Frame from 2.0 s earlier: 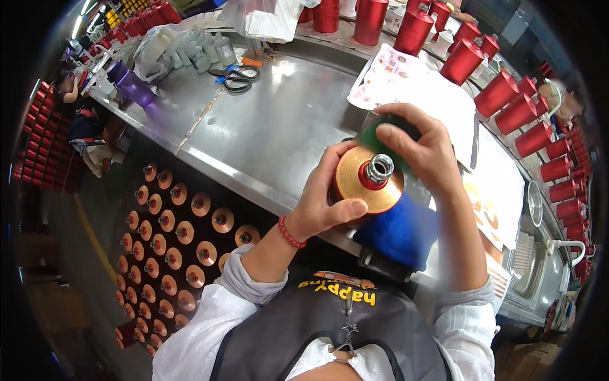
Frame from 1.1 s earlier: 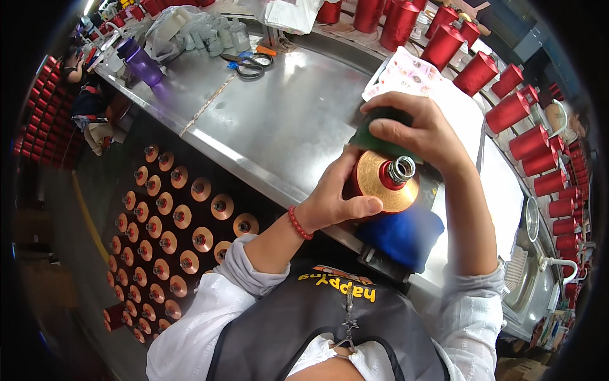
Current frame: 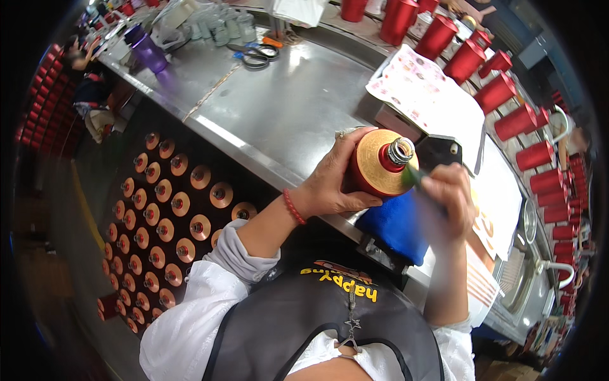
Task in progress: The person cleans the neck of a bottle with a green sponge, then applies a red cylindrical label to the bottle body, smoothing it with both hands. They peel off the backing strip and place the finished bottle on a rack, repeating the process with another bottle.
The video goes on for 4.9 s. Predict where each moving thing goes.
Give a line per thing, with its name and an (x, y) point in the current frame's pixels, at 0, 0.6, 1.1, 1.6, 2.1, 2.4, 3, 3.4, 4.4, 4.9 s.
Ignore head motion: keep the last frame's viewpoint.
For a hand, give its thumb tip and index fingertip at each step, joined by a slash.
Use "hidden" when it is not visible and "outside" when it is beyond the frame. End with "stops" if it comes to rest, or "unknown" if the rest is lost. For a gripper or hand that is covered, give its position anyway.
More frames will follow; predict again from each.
red bottle with gold shoulder: (379, 166) (353, 133) (365, 132) (396, 195) (404, 184) (432, 192) (411, 190) (413, 191) (412, 193) (415, 183)
green scraper: (419, 185) (385, 166) (439, 153) hidden hidden hidden hidden hidden hidden hidden
gold-lettered label decal: hidden hidden hidden hidden hidden hidden (410, 76) (411, 72) (409, 42) (419, 35)
left hand: (381, 209)/(373, 129) (362, 172)/(324, 91) (368, 183)/(350, 94) (435, 158)/(422, 154) (438, 150)/(413, 140) (396, 242)/(398, 154) (377, 239)/(402, 193) (376, 232)/(404, 192) (374, 240)/(405, 192) (381, 36)/(375, 13)
right hand: (412, 192)/(425, 181) (369, 163)/(366, 150) (440, 154)/(442, 127) (422, 222)/(440, 183) (429, 203)/(442, 172) (479, 194)/(476, 171) (425, 59)/(432, 59) (426, 54)/(434, 57) (420, 17)/(421, 21) (433, 22)/(437, 24)

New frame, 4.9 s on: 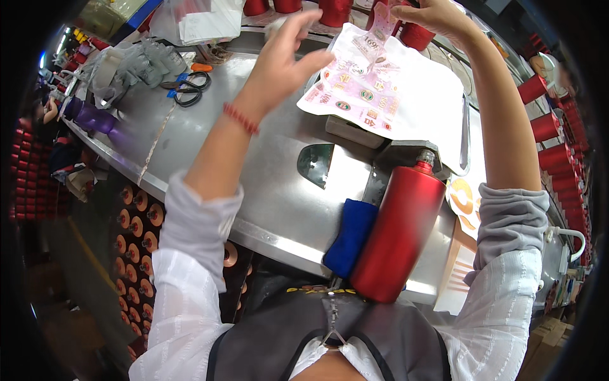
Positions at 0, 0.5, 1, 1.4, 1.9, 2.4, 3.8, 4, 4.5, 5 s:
green scraper: hidden hidden (401, 68) (410, 70) (414, 74) (418, 79) hidden (442, 86) (476, 109) (508, 138)
gold-lettered label decal: (378, 34) (383, 58) (375, 59) (373, 68) (356, 70) (360, 78) (379, 80) (394, 93) (399, 98) (466, 127)
left hand: (329, 52)/(318, 23) (385, 36)/(382, 38) (377, 39)/(374, 40) (370, 45)/(368, 46) (350, 51)/(354, 55) (353, 53)/(362, 56) (379, 82)/(385, 72) (392, 79)/(387, 87) (378, 94)/(365, 94) (364, 294)/(369, 210)
right hand: (392, 14)/(398, 13) (394, 69)/(386, 46) (380, 83)/(372, 67) (385, 84)/(387, 76) (392, 83)/(400, 71) (391, 96)/(398, 82) (404, 103)/(411, 59) (414, 79)/(420, 70) (401, 74)/(404, 71) (484, 122)/(491, 127)

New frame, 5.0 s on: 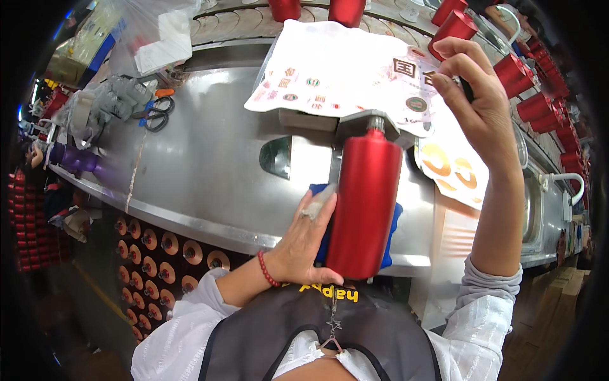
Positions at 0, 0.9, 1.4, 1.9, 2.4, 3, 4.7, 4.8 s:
green scraper: (466, 89) (415, 189) (424, 203) (439, 197) (441, 180) (443, 156) (425, 184) (419, 177)
gold-lettered label decal: (417, 88) (367, 210) (368, 227) (374, 222) (371, 199) (379, 188) (376, 218) (374, 213)
left hand: (345, 282)/(332, 195) (344, 266)/(343, 196) (385, 203)/(379, 167) (368, 201)/(370, 175) (379, 146)/(370, 140) (390, 141)/(378, 132) (349, 263)/(352, 188) (370, 252)/(378, 205)
right hand: (434, 78)/(445, 81) (387, 185)/(398, 182) (396, 198)/(402, 192) (404, 188)/(412, 180) (412, 148)/(412, 132) (405, 189)/(418, 146) (398, 179)/(408, 174) (390, 173)/(401, 170)

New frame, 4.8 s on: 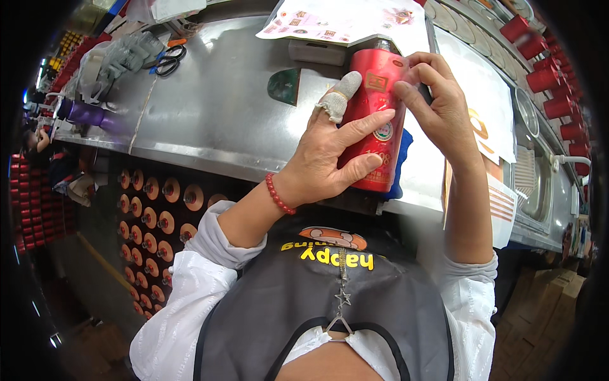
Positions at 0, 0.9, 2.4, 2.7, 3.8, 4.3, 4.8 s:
green scraper: (425, 92) hidden hidden hidden hidden (415, 142) hidden
left hand: (379, 163)/(385, 112) (380, 140)/(375, 72) unknown
right hand: (395, 86)/(407, 87) (387, 117)/(396, 78) (396, 128)/(401, 85) (391, 115)/(396, 76) (394, 129)/(402, 89) (387, 169)/(404, 89) (386, 160)/(400, 98)

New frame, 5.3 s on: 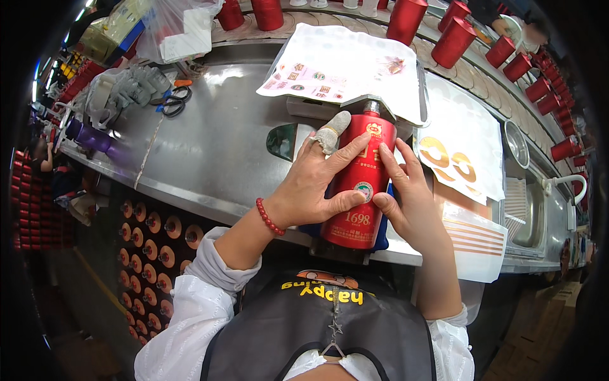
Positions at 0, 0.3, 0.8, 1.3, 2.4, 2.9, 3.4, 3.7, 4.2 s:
green scraper: hidden hidden (393, 210) (422, 193) (402, 177) (384, 230) (384, 231) (350, 235) (368, 245)
green scraper: (282, 142) (282, 142) (282, 142) (282, 142) (336, 152) (323, 214) (320, 213) (314, 211) (321, 218)
right hand: (370, 197)/(382, 148) (373, 204)/(389, 150) (366, 245)/(391, 153) (398, 207)/(404, 162) (405, 159)/(402, 162) (388, 215)/(392, 202) (385, 218)/(388, 207) (363, 248)/(356, 245) (363, 233)/(371, 222)

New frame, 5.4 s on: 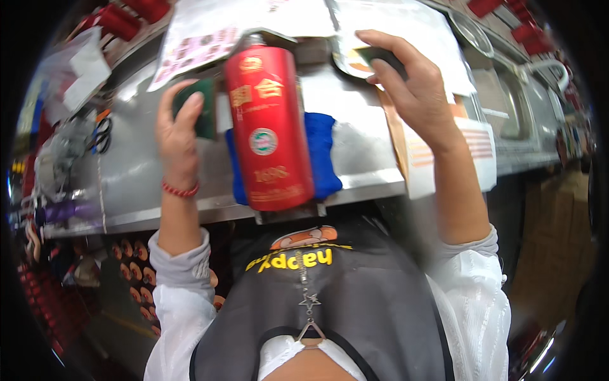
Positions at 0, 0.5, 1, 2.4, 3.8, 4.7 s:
red bottle with gold shoulder: (268, 126) (268, 126) (274, 124) (280, 117) stops
green scraper: (381, 60) (430, 119) (459, 168) hidden hidden hidden
green scraper: (195, 108) (202, 152) stops
thin gold strip decal: hidden (432, 168) (426, 167) (290, 190) (294, 190) (296, 185)
left hand: (200, 97)/(198, 85) (198, 141)/(176, 126) (274, 194)/(232, 148) (265, 194)/(263, 196) (269, 193)/(263, 198) (256, 189)/(254, 184)
right hand: (382, 63)/(367, 50) (446, 179)/(446, 170) (434, 179)/(437, 177) (306, 189)/(331, 181) (309, 188)/(336, 185) (314, 186)/(342, 181)

